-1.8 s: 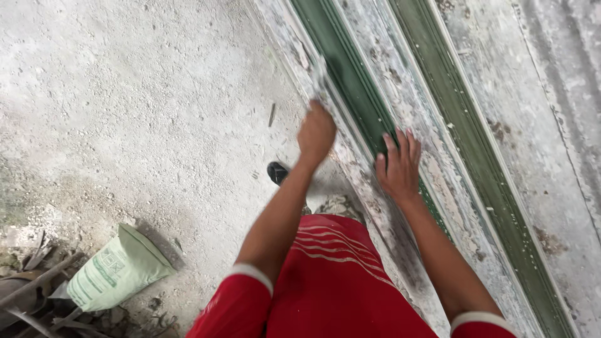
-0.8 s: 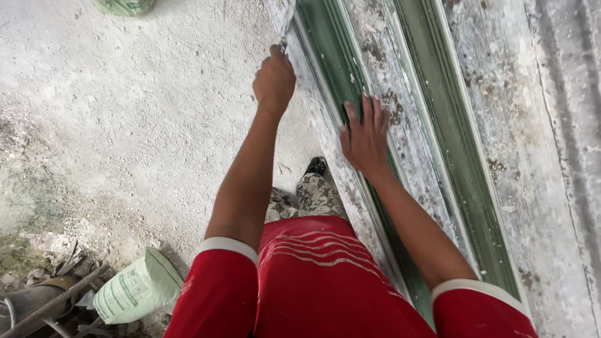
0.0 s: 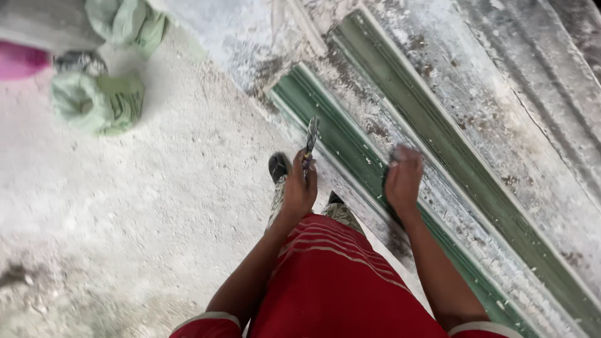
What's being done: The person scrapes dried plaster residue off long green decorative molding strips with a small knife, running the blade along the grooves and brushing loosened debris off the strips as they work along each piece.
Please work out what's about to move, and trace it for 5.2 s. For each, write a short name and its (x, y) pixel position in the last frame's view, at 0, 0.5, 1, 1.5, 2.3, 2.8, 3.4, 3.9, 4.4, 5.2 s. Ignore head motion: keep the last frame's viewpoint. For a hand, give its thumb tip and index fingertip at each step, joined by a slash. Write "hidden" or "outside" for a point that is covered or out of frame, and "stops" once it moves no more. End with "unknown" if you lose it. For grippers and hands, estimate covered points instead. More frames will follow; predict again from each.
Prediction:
small scraper knife with purple handle: (310, 146) (376, 127) (410, 111) (421, 112) (392, 76) (378, 61) (406, 70) (430, 120) (448, 143) (434, 137)
left hand: (313, 163)/(304, 146) (370, 134)/(363, 133) (399, 102)/(409, 91) (406, 106)/(402, 105) (365, 77)/(365, 74) (353, 63)/(355, 61) (327, 38)/(323, 18) (327, 43)/(323, 43) (343, 68)/(341, 63) (344, 78)/(345, 75)
right hand: (395, 162)/(397, 147) (358, 168)/(381, 136) (414, 124)/(419, 111) (427, 125)/(427, 112) (389, 77)/(391, 64) (375, 63)/(376, 55) (403, 73)/(397, 86) (439, 131)/(432, 130) (456, 153)/(454, 156) (440, 147)/(442, 149)

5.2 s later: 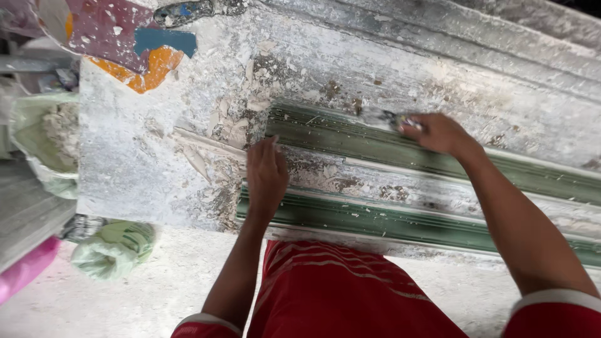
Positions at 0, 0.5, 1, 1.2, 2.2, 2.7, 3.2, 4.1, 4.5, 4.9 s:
small scraper knife with purple handle: (393, 120) (321, 109) (374, 109) (370, 128) (360, 137) (398, 146) (413, 148) (392, 128) (397, 127) (391, 124)
left hand: (276, 148)/(276, 140) (318, 129)/(316, 109) (358, 121)/(369, 108) (352, 134)/(364, 125) (336, 133)/(362, 135) (376, 149)/(390, 145) (395, 153)/(402, 143) (375, 141)/(385, 124) (394, 130)/(402, 119) (373, 131)/(381, 121)
right hand: (404, 131)/(407, 124) (344, 169)/(338, 146) (448, 195)/(468, 186) (450, 195)/(470, 186) (446, 196)/(467, 188) (447, 194)/(469, 186) (446, 195)/(467, 186) (467, 200)/(482, 187) (486, 199)/(508, 190) (491, 201)/(512, 191)

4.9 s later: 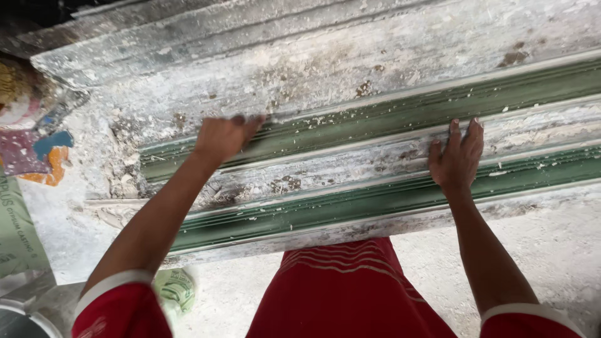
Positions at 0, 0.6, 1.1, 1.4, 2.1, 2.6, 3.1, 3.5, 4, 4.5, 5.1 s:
small scraper knife with purple handle: (265, 119) (299, 117) (273, 124) (286, 122) (319, 105) (331, 106) (346, 103) (424, 102) (421, 99) (265, 116) (357, 92)
left hand: (246, 134)/(255, 120) (288, 129)/(309, 113) (263, 134)/(274, 123) (269, 129)/(286, 117) (292, 113)/(312, 104) (320, 120)/(334, 106) (335, 114)/(347, 101) (404, 110)/(399, 109) (404, 112)/(404, 111) (274, 121)/(260, 110) (353, 115)/(342, 98)
right hand: (438, 143)/(457, 122) (443, 145)/(457, 124) (446, 145)/(461, 124) (442, 149)/(458, 128) (442, 147)/(458, 126) (441, 143)/(456, 122) (440, 141)/(456, 119) (439, 141)/(457, 120) (423, 140)/(444, 121) (522, 123)/(544, 102) (525, 120)/(557, 98)

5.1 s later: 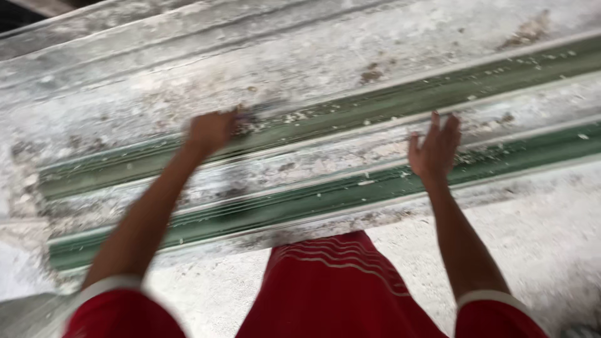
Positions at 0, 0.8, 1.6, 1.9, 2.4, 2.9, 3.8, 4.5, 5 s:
small scraper knife with purple handle: (252, 112) (261, 112) (294, 122) (404, 92) (382, 94) (345, 89) (498, 62) (473, 68) (553, 50)
left hand: (247, 133)/(240, 117) (248, 129)/(256, 112) (271, 136)/(298, 118) (386, 106)/(389, 97) (359, 106)/(374, 92) (342, 101)/(335, 95) (475, 78)/(486, 64) (450, 76)/(461, 69) (521, 58)/(527, 46)
right hand: (414, 133)/(439, 112) (412, 133)/(437, 112) (409, 139)/(433, 119) (412, 137)/(434, 117) (391, 138)/(416, 119) (529, 105)/(557, 83) (535, 109)/(560, 87) (527, 107)/(553, 87) (513, 108)/(541, 89)

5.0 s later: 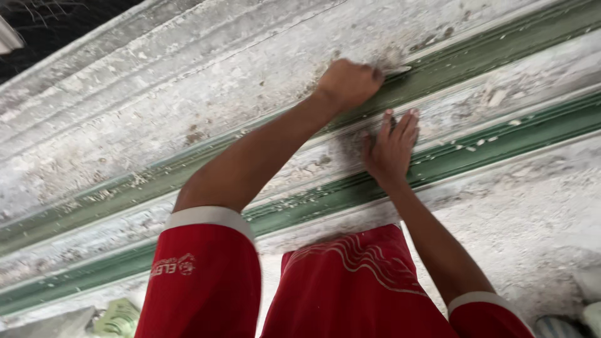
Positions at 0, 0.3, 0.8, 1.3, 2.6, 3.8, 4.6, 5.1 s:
small scraper knife with purple handle: (388, 72) (281, 105) (335, 87) (433, 45) (522, 22) (500, 24) (441, 64) (470, 53)
left hand: (358, 85)/(365, 71) (274, 119)/(271, 103) (326, 108)/(323, 84) (412, 61)/(412, 39) (497, 41)/(498, 35) (488, 37)/(479, 24) (412, 77)/(441, 58) (446, 69)/(468, 49)
right hand: (366, 133)/(389, 110) (439, 117)/(449, 97) (516, 77)/(537, 47) (516, 73)/(536, 44) (495, 87)/(519, 56) outside outside outside

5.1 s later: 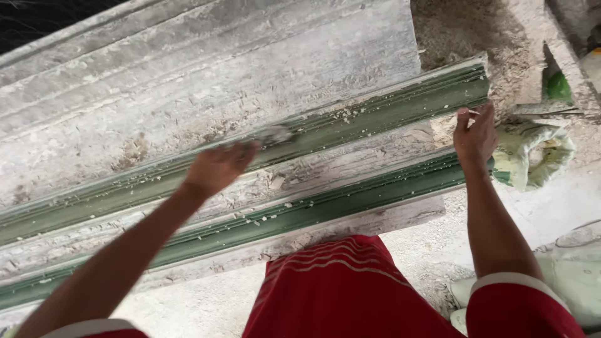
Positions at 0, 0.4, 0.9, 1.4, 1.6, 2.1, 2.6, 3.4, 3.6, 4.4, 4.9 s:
small scraper knife with purple handle: (264, 140) (314, 124) (294, 120) (312, 111) (325, 111) (307, 117) (321, 113) (373, 100) (338, 106) (455, 70) (471, 60)
left hand: (245, 152)/(258, 139) (292, 140)/(306, 124) (287, 134)/(292, 118) (289, 125)/(296, 114) (326, 121)/(334, 109) (290, 132)/(299, 118) (303, 128)/(312, 115) (346, 111)/(365, 95) (326, 118)/(345, 100) (443, 72)/(438, 71) (457, 62)/(448, 64)
right hand: (462, 100)/(493, 93) (462, 100)/(493, 89) (458, 108)/(488, 98) (462, 105)/(491, 95) (461, 106)/(491, 95) (456, 118)/(483, 110) (457, 115)/(485, 106) (461, 111)/(489, 98) (459, 107)/(491, 93) (457, 106)/(482, 95) (455, 102)/(484, 92)

